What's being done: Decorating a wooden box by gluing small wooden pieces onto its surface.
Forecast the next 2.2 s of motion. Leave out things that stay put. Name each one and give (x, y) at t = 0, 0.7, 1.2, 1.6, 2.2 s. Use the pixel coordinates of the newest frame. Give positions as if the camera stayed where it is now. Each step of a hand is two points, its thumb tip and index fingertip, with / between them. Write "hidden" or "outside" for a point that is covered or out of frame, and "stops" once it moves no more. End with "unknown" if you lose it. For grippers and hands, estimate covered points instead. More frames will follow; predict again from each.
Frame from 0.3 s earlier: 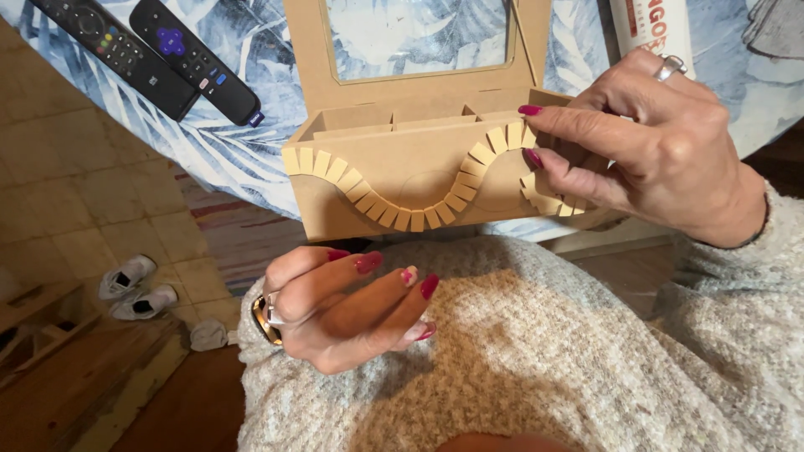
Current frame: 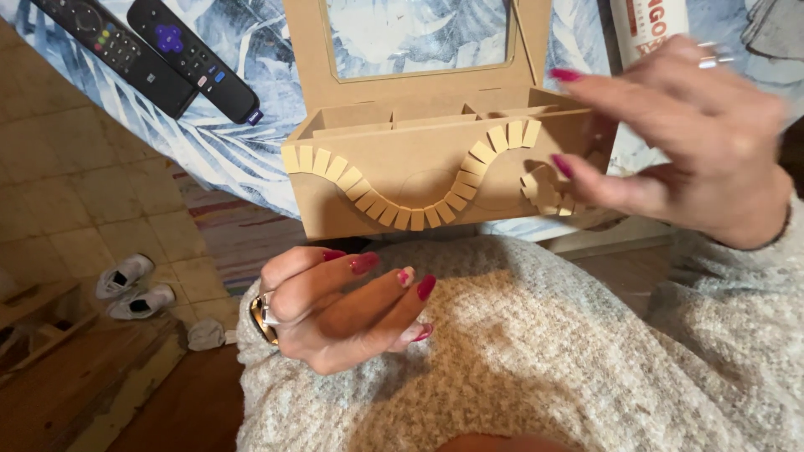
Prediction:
wooden box with windowed lid and wavy trim: (433, 144) (433, 144) (433, 144) (433, 120) (431, 117)
left hand: (434, 312)/(426, 291) (435, 323)/(425, 293) (429, 319)/(418, 296) (425, 312)/(419, 296) (417, 312)/(418, 292)
right hand: (571, 153)/(573, 104) (567, 158)/(550, 139) (582, 156)/(575, 131) (566, 130)/(572, 84) (541, 122)/(541, 89)

